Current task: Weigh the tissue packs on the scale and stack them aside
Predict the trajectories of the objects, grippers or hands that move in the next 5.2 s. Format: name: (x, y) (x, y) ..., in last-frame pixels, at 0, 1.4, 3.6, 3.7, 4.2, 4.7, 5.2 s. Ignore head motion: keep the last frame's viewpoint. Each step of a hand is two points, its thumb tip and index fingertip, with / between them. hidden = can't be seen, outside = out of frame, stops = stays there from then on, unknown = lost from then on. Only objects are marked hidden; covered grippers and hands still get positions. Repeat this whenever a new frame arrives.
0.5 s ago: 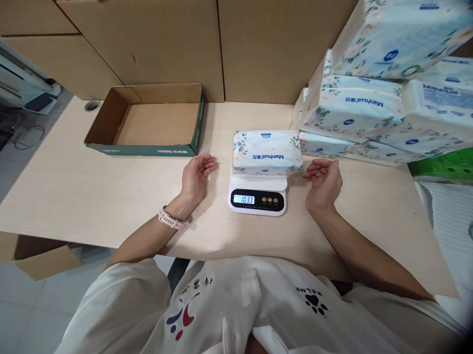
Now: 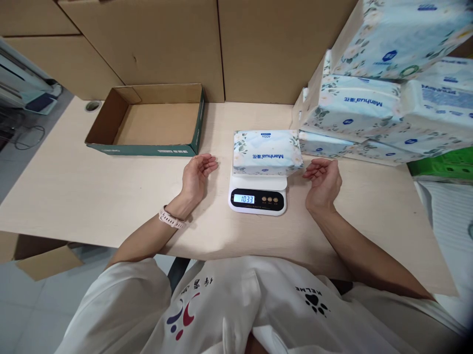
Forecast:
floral light-blue tissue pack: (267, 151) (440, 62) (395, 70) (396, 69) (385, 59) (266, 156) (267, 157)
left hand: (203, 156)/(208, 157) (365, 126)/(376, 57) unknown
right hand: (339, 158)/(312, 163) (402, 122)/(469, 85) outside/(457, 68) outside/(438, 80) (396, 157)/outside (291, 182)/(296, 155) (314, 172)/(304, 156)

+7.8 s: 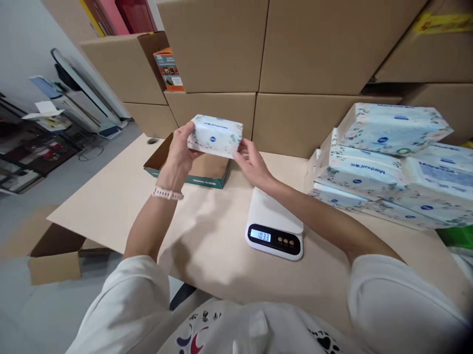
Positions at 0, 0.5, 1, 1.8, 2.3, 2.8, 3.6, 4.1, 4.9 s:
floral light-blue tissue pack: (216, 136) (184, 146) (178, 144) stops
floral light-blue tissue pack: (362, 170) (362, 170) (362, 170) (360, 171) (317, 166) (284, 186) stops
left hand: (196, 125)/(199, 127) (191, 144)/(175, 131) (225, 134)/(222, 119) unknown
right hand: (232, 153)/(236, 140) (208, 173)/(209, 176) (221, 176)/(215, 168) (389, 196)/(395, 185) (340, 200)/(352, 173) (301, 211)/(310, 190) (329, 208)/(311, 203) stops

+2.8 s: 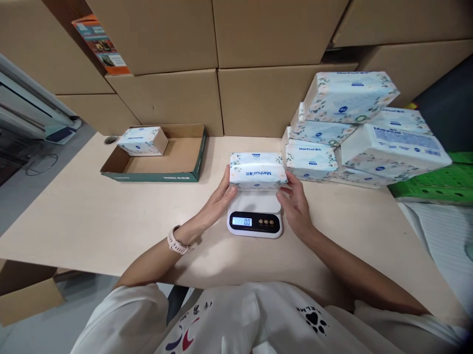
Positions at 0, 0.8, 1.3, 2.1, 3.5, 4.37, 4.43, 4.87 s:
floral light-blue tissue pack: (258, 170) (260, 169) (260, 169) (260, 169) (206, 126) (175, 141) stops
left hand: (238, 183)/(236, 163) (215, 182)/(216, 180) (214, 183)/(216, 181) (214, 183)/(217, 181) (187, 147)/(185, 142) (177, 141)/(173, 138) (183, 141)/(177, 135) (270, 160)/(264, 154)
right hand: (277, 192)/(283, 170) (302, 184)/(287, 182) (302, 184)/(286, 183) (302, 184)/(287, 183) (229, 157)/(232, 128) (188, 153)/(187, 142) (190, 154)/(186, 141) (320, 183)/(324, 173)

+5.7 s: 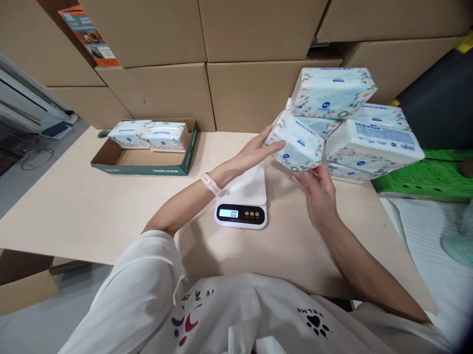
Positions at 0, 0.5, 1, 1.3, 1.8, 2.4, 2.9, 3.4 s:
floral light-blue tissue pack: (297, 143) (240, 155) (245, 172) stops
left hand: (285, 143)/(286, 129) (207, 176)/(211, 154) (223, 194)/(223, 173) (223, 195)/(222, 172) (198, 176)/(203, 173) (199, 178)/(205, 176) stops
right hand: (303, 171)/(310, 154) (262, 182)/(266, 155) (266, 188)/(268, 167) (266, 190)/(268, 169) (299, 180)/(288, 175) (296, 182)/(284, 176) stops

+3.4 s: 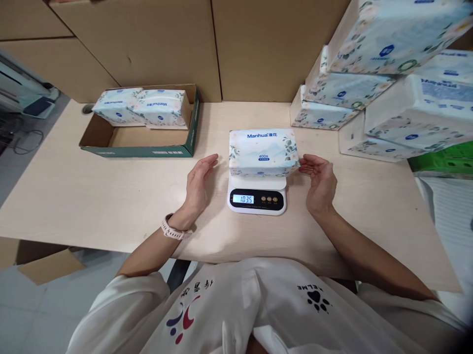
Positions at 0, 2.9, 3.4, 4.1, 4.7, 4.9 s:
floral light-blue tissue pack: (398, 34) (398, 34) outside (264, 156) stops
left hand: (207, 160)/(216, 157) (283, 24)/(299, 12) unknown
right hand: (327, 163)/(303, 157) outside outside (294, 174)/(295, 142) (327, 170)/(316, 152) (319, 175)/(306, 157)

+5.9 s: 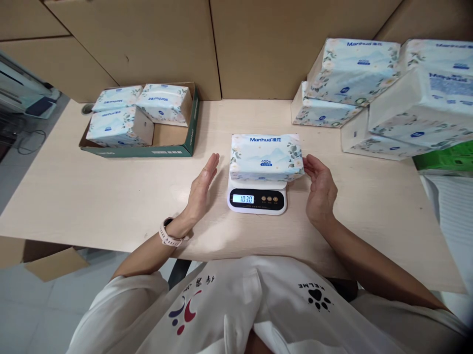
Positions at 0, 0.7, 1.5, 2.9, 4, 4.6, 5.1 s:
floral light-blue tissue pack: (266, 157) (266, 157) (266, 157) (146, 122) (147, 122) (158, 123) (158, 123)
floral light-blue tissue pack: (353, 71) (353, 71) (353, 71) (353, 71) (353, 71) (337, 72) (340, 47)
right hand: (322, 174)/(308, 157) (327, 174)/(311, 158) (326, 175)/(309, 161) (160, 117)/(169, 122) (251, 90)/(250, 70) (356, 52)/(378, 28) (384, 58)/(404, 6)

